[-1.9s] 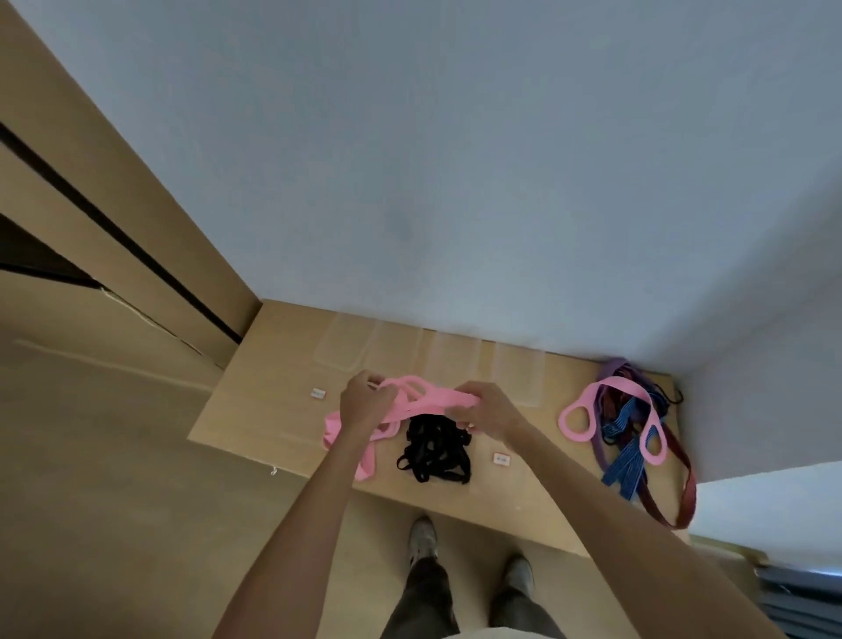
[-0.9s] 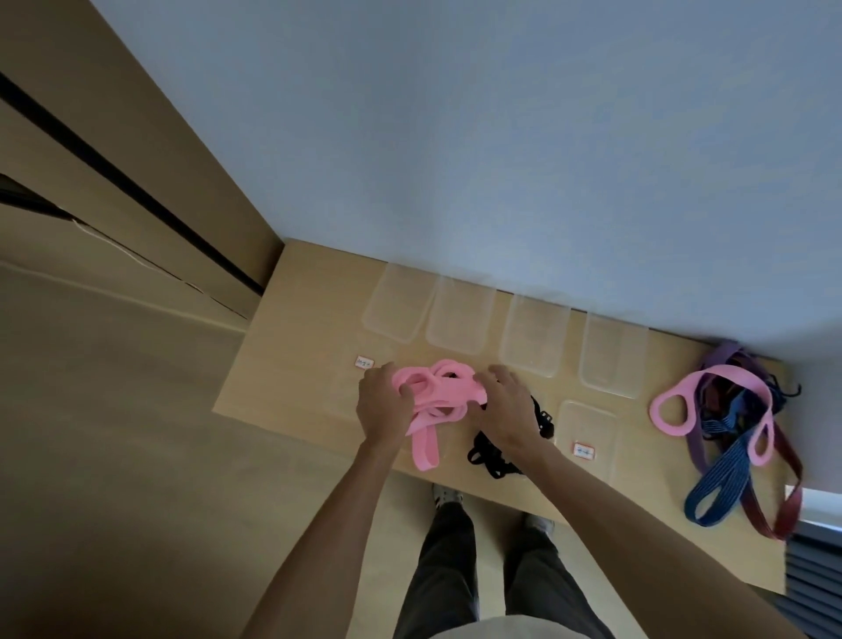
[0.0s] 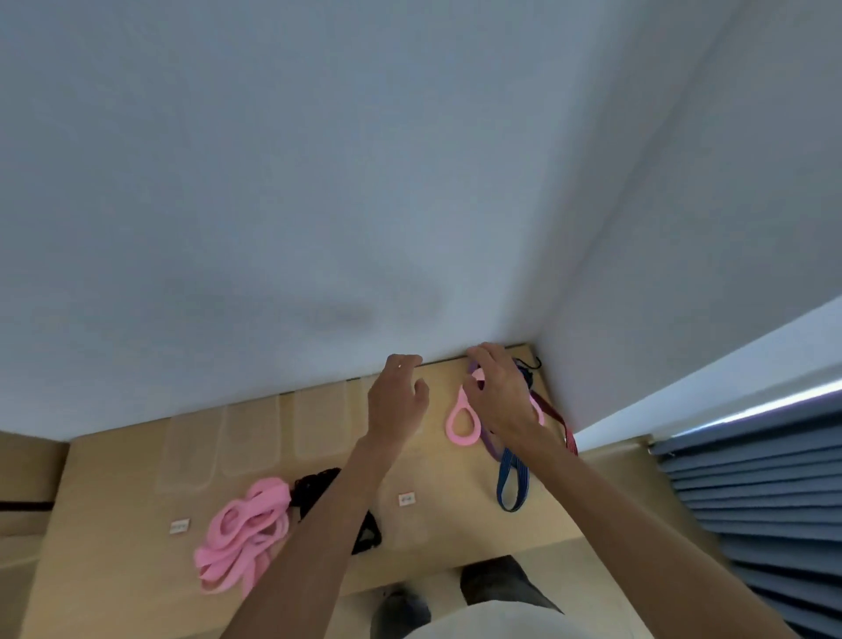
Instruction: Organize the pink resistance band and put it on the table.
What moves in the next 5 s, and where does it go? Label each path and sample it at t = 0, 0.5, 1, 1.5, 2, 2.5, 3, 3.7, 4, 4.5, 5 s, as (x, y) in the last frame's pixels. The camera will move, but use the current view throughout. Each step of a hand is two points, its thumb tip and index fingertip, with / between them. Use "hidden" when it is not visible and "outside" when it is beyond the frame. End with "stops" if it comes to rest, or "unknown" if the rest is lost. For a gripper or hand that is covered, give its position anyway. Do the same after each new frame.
pink figure-eight resistance band: (464, 411) (502, 370) (495, 373) (491, 327) (482, 334) (451, 381) (457, 383) (435, 426) (374, 461) (245, 513) (256, 509)
left hand: (415, 384)/(418, 362) (469, 397)/(462, 391) (463, 408)/(458, 404) (489, 356)/(487, 366) (426, 362)/(425, 374) (428, 426)/(428, 423) (464, 374)/(468, 372) (402, 418)/(405, 432) (326, 467)/(329, 467) (194, 512)/(184, 517) (200, 518)/(203, 509)
right hand: (474, 381)/(469, 362) (546, 401)/(538, 396) (529, 409)/(530, 396) (513, 278)/(502, 272) (551, 304)/(547, 292) (519, 326)/(511, 329) (482, 411)/(475, 408) (450, 427)/(439, 425) (384, 467)/(369, 465) (252, 512)/(238, 516) (262, 518)/(265, 493)

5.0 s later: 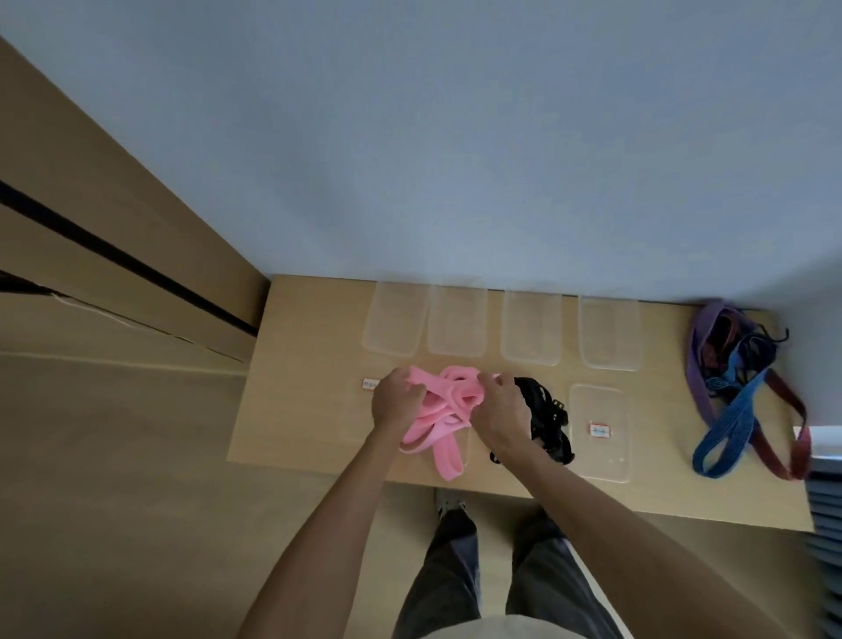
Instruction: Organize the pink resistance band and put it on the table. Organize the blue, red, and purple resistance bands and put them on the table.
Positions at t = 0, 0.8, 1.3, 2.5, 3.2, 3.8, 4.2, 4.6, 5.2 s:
blue striped hooked band: (730, 419) (730, 419) (730, 419) (773, 407) outside outside (824, 251) (727, 267) outside
left hand: (417, 385)/(414, 377) (620, 327)/(622, 301) (778, 354)/(766, 345) (815, 353)/(796, 357) outside outside (726, 325)/(733, 328) (672, 365)/(670, 369) outside/(819, 299)
right hand: (484, 405)/(481, 382) (688, 356)/(702, 319) outside (799, 382)/(809, 341) outside (803, 363)/(813, 374) (825, 329)/(814, 336) (755, 337)/(749, 342) outside

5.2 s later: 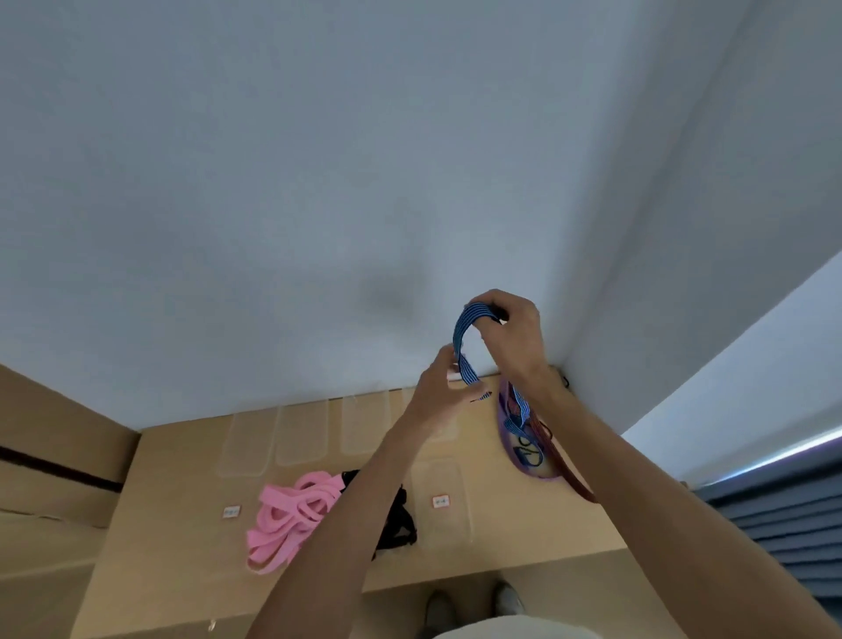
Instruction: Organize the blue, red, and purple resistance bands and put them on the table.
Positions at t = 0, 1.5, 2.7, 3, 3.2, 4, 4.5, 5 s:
blue striped hooked band: (470, 320) (557, 296) (485, 323) (494, 330) (507, 352) (431, 453) (436, 471) (465, 491)
left hand: (487, 385)/(470, 353) (504, 379)/(494, 369) (438, 344)/(439, 345) (473, 315)/(481, 307) (487, 309)/(507, 292) (396, 445)/(399, 435) (402, 458)/(407, 463) (407, 444)/(412, 434)
right hand: (482, 322)/(466, 313) (577, 244)/(576, 228) (572, 305)/(567, 292) (546, 350)/(542, 316) (493, 321)/(482, 281) (453, 483)/(450, 464) (455, 494)/(458, 482) (473, 456)/(482, 442)

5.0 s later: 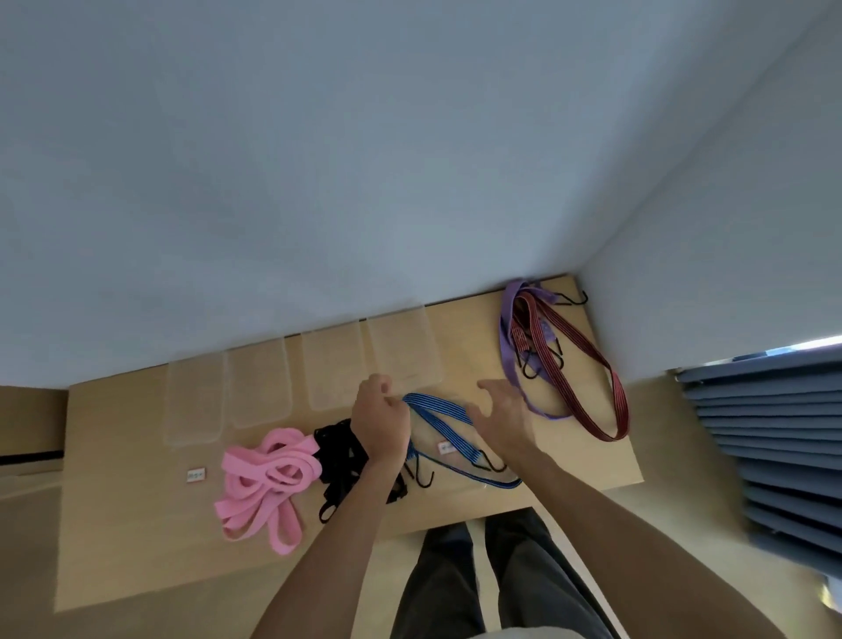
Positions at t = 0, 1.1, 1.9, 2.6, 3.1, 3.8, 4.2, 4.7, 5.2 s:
red striped hooked band: (570, 362) (596, 294) (633, 182) (539, 290) (495, 280) (472, 374) (459, 383) (440, 427) (456, 440)
left hand: (386, 405)/(392, 392) (636, 354)/(622, 294) (573, 254)/(571, 262) (619, 199)/(646, 161) (456, 149)/(477, 139) (435, 379)/(453, 433) (382, 363)/(432, 373) (414, 434)/(407, 429) (426, 436)/(413, 425)
right hand: (468, 409)/(479, 388) (667, 256)/(649, 230) outside (547, 301)/(546, 266) (469, 356)/(484, 339) (459, 411)/(458, 391) (474, 437)/(476, 420) (463, 473)/(462, 455) (478, 462)/(485, 441)

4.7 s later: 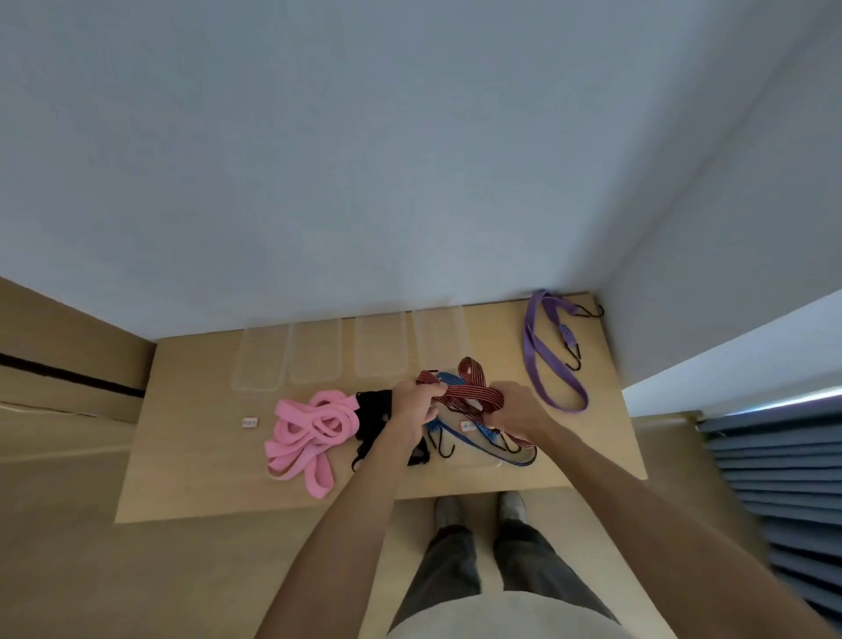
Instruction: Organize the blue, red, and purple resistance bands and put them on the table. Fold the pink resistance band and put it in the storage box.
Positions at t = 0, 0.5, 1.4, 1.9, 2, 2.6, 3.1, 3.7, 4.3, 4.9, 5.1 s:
red striped hooked band: (467, 393) (477, 417) (513, 415) stops
purple hooked band: (550, 345) (550, 345) (550, 345) (565, 319) (572, 298) (590, 209) (528, 209) (479, 345) (470, 406) (488, 419) (488, 419)
left hand: (445, 393)/(440, 389) (453, 406)/(442, 399) (536, 343)/(522, 350) (548, 332)/(549, 330) (556, 318)/(559, 319) (598, 191)/(607, 180) (509, 159)/(515, 149) (473, 321)/(465, 318) (447, 392)/(445, 391) (315, 414)/(325, 400) (306, 406)/(311, 404)
right hand: (484, 425)/(485, 411) (496, 434)/(503, 418) (589, 365)/(588, 353) (603, 342)/(602, 327) (609, 327)/(609, 310) (603, 219)/(602, 197) (514, 241)/(524, 234) (499, 386)/(497, 367) (485, 425)/(489, 399) (389, 407)/(389, 395) (349, 415)/(352, 417)

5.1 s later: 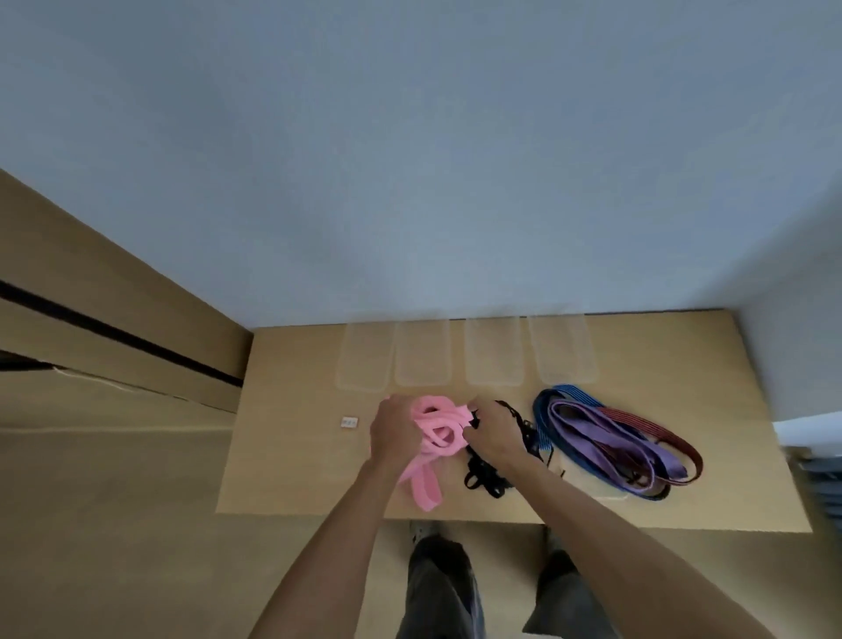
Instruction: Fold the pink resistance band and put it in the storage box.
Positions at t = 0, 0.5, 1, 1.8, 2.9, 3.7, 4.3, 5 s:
pink figure-eight resistance band: (438, 422) (437, 423) (429, 410) (388, 413) (321, 404) (325, 417) (321, 429) (317, 423)
pink flat loop band: (422, 476) (422, 476) (402, 463) (387, 473) (368, 458) (368, 458) (397, 466) (395, 463)
left hand: (426, 412)/(430, 410) (420, 423)/(421, 414) (410, 422)/(424, 398) (369, 421)/(383, 415) (350, 414)/(350, 428) (316, 433)/(320, 430) (378, 455)/(382, 447) (346, 423)/(352, 410)
right hand: (470, 425)/(473, 428) (457, 433)/(468, 416) (448, 419)/(451, 420) (397, 412)/(397, 389) (392, 436)/(397, 415) (386, 435)/(380, 427) (411, 441)/(431, 428) (432, 438)/(445, 428)

